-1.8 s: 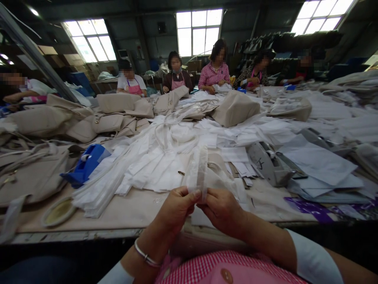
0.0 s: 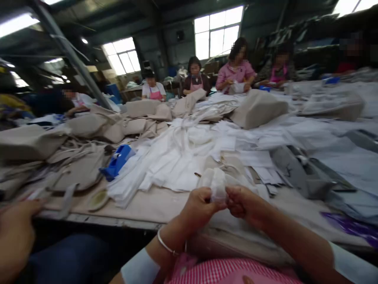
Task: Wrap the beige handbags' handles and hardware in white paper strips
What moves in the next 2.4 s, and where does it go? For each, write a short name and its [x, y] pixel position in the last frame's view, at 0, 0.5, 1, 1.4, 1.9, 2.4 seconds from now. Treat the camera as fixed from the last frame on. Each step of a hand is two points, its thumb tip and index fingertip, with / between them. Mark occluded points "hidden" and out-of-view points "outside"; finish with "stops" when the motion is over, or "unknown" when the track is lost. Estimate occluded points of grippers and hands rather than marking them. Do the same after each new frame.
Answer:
left hand: [227, 205]/[225, 206] [221, 184]/[215, 194] [221, 192]/[218, 195] [209, 173]/[209, 180] [203, 177]/[199, 177] [204, 197]/[200, 202]
right hand: [224, 189]/[227, 203] [217, 199]/[220, 202] [222, 183]/[228, 189] [225, 176]/[233, 183] [218, 177]/[226, 184] [221, 177]/[227, 184]

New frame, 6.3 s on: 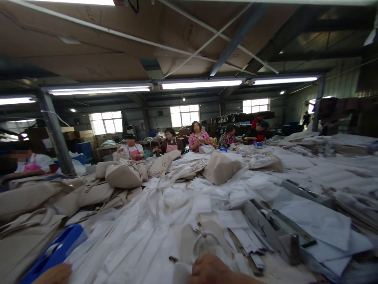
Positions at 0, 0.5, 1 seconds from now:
beige handbag with wrapped handles: [207, 256] [206, 257] outside

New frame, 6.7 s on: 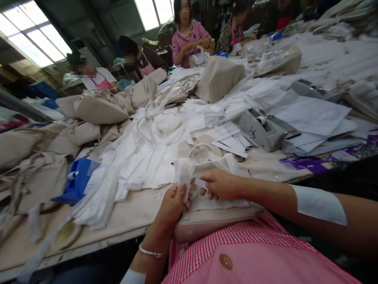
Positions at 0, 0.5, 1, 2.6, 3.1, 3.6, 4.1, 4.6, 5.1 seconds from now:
beige handbag with wrapped handles: [210, 201] [211, 202] [203, 193] hidden [204, 195] [203, 194] [205, 199] [208, 202] [207, 203]
short white paper strip: [200, 184] [194, 184] hidden hidden [195, 197] [195, 195] [186, 194] [190, 196] [191, 197]
flat metal tool: [204, 186] hidden hidden hidden hidden [203, 197] hidden hidden hidden
left hand: [185, 182]/[190, 192] [187, 185]/[189, 187] [189, 192]/[174, 173] unknown
right hand: [203, 189]/[201, 192] [202, 190]/[201, 194] [189, 196]/[186, 194] unknown

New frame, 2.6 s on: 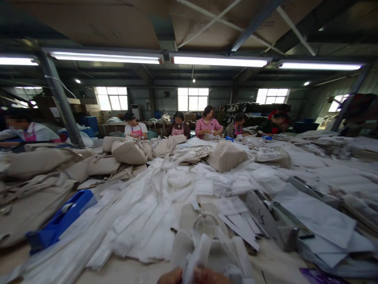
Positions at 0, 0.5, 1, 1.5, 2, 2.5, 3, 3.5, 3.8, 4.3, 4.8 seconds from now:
short white paper strip: hidden outside outside [191, 280] outside outside outside outside outside outside outside

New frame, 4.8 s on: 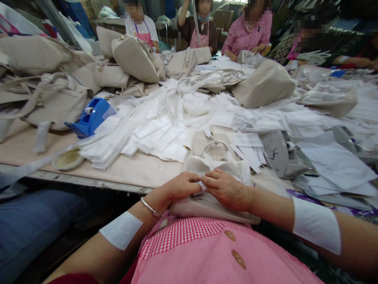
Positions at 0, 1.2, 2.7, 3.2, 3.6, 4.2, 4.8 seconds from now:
short white paper strip: [202, 186] [201, 179] [204, 172] [201, 174] [201, 174] [202, 174] [204, 175]
left hand: [204, 189]/[207, 192] [209, 181]/[209, 185] [207, 175]/[206, 178] [202, 176]/[200, 181] [199, 176]/[198, 177] [199, 177]/[199, 178] [205, 174]/[206, 184]
right hand: [206, 191]/[206, 192] [206, 186]/[204, 184] [295, 171]/[294, 176] [203, 176]/[204, 182] [204, 173]/[205, 180] [204, 178]/[208, 182] [206, 176]/[211, 184]

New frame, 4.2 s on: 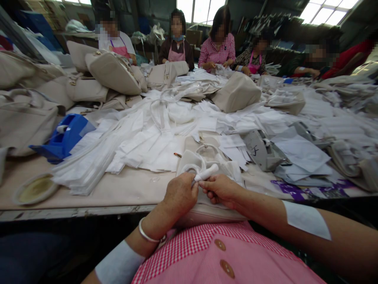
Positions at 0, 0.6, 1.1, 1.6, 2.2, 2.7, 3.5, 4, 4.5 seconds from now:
beige handbag with wrapped handles: [208, 189] [211, 191] [212, 190] [217, 190] [214, 188] [216, 190] [216, 187] [210, 182] [217, 184]
short white paper strip: [197, 180] [200, 181] [196, 177] [201, 172] [194, 176] [198, 173] hidden hidden hidden
left hand: [195, 183]/[195, 184] [201, 180]/[203, 190] [206, 186]/[197, 181] [204, 177]/[196, 179] [192, 173]/[185, 173] [193, 178]/[191, 180] [232, 164]/[235, 167] [187, 174]/[183, 174] [194, 181]/[190, 169]
right hand: [200, 184]/[204, 188] [202, 182]/[208, 189] [210, 187]/[204, 185] [236, 173]/[237, 166] [236, 175]/[234, 179] [238, 178]/[232, 175] [247, 173]/[228, 170] [235, 169]/[226, 163] [219, 161]/[213, 147]

